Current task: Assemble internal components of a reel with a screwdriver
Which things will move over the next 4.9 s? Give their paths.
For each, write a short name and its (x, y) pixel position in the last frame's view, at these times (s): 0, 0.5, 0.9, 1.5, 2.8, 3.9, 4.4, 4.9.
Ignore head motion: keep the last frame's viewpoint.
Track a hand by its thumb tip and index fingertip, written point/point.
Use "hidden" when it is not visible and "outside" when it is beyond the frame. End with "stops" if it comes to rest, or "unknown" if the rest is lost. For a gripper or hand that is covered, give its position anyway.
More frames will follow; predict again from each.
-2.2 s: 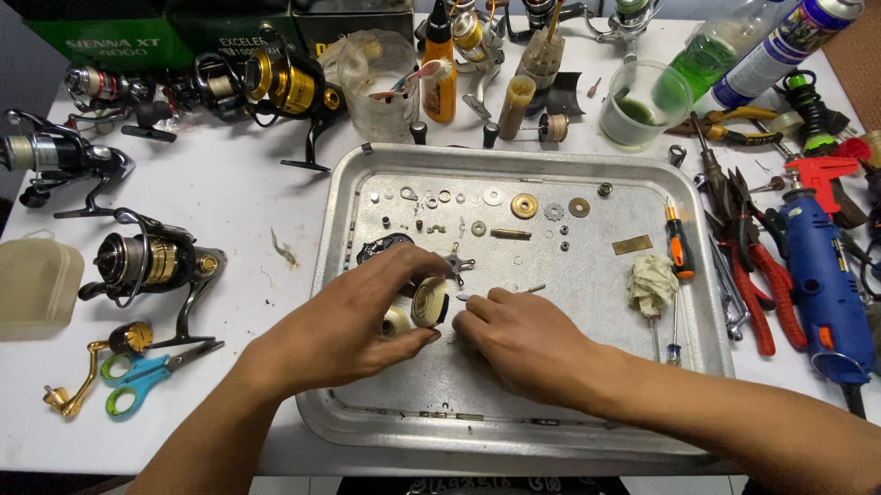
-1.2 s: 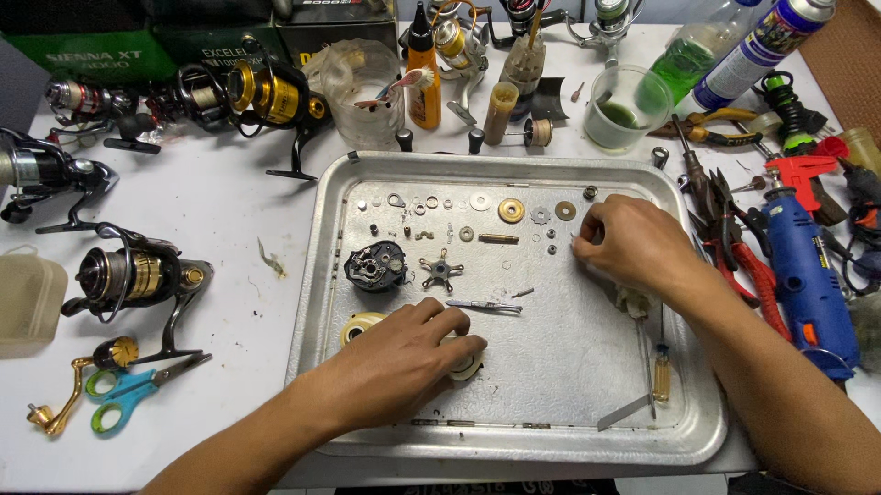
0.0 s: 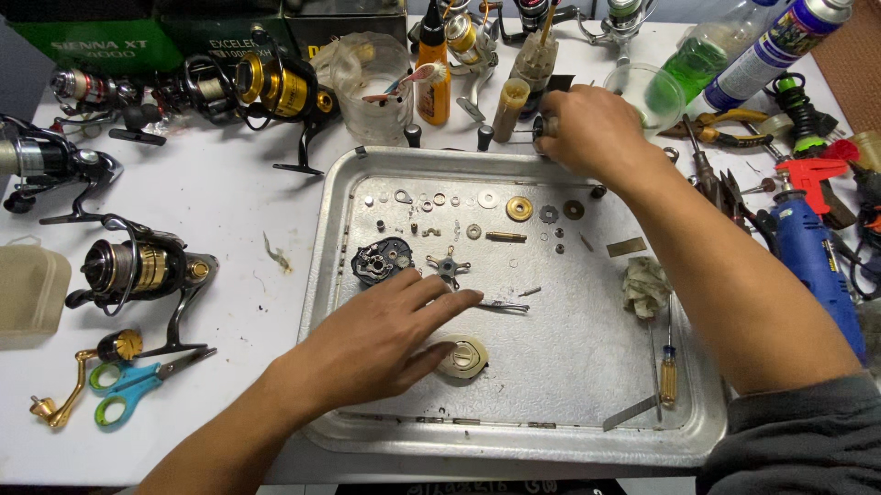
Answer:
reel spool with shaft: (545, 127) (580, 186) (582, 274) (639, 193) (644, 186) stops
black double-knob reel handle: (449, 143) (449, 143) (449, 143) (449, 143) (443, 143) (571, 265) (454, 296) (403, 279)
left hand: (457, 351)/(478, 297) (439, 318)/(454, 275) (424, 301)/(434, 256) (370, 249)/(366, 211) (359, 239)/(355, 209) (491, 303)/(485, 193) (446, 280)/(454, 271) (387, 249)/(401, 247)
right hand: (539, 145)/(538, 107) (561, 209)/(579, 186) (574, 297)/(584, 261) (640, 210)/(645, 181) (496, 129)/(492, 132) (550, 238)/(569, 218) (554, 265)/(538, 251) (559, 280)/(538, 254)

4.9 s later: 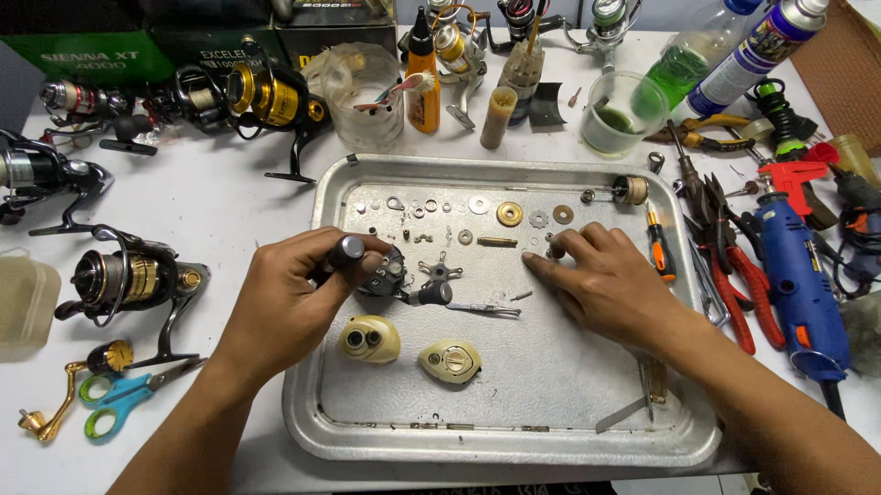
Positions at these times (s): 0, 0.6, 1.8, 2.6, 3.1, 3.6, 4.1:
black double-knob reel handle: (392, 286) (427, 280) (530, 278) (530, 277) (525, 263) (525, 266) (535, 261)
left hand: (375, 257)/(389, 254) (415, 265)/(421, 259) (494, 279)/(495, 258) (460, 252)/(455, 243) (322, 253)/(309, 225) (469, 281)/(473, 268) (510, 263)/(517, 217)
right hand: (548, 284)/(527, 259) (555, 274)/(538, 251) (566, 279)/(567, 266) (577, 271)/(586, 245) (672, 255)/(698, 248) (557, 274)/(559, 256) (561, 260)/(576, 270)

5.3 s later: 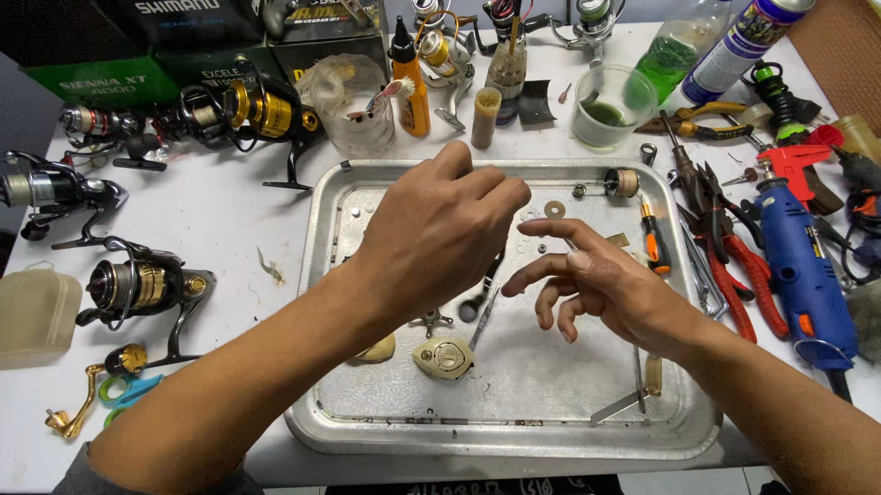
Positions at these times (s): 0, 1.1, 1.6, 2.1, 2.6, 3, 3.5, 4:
black double-knob reel handle: (489, 279) (554, 245) (554, 245) (554, 245) (537, 250) (551, 276) (561, 279) (561, 279)
star-shaped drag wheel: (432, 320) hidden hidden hidden (438, 316) (444, 290) (434, 284) (434, 284)
left hand: (496, 203)/(495, 219) (483, 312)/(486, 279) (474, 334)/(466, 310) (443, 316)/(443, 305) (423, 316)/(428, 306) (431, 289)/(433, 285) (449, 356)/(445, 332) (432, 372)/(441, 347)
right hand: (567, 254)/(521, 232) (592, 284)/(600, 283) (540, 402)/(556, 395) (608, 298)/(626, 298) (555, 250)/(553, 254) (563, 284)/(563, 284) (500, 314)/(493, 313) (604, 293)/(587, 278)

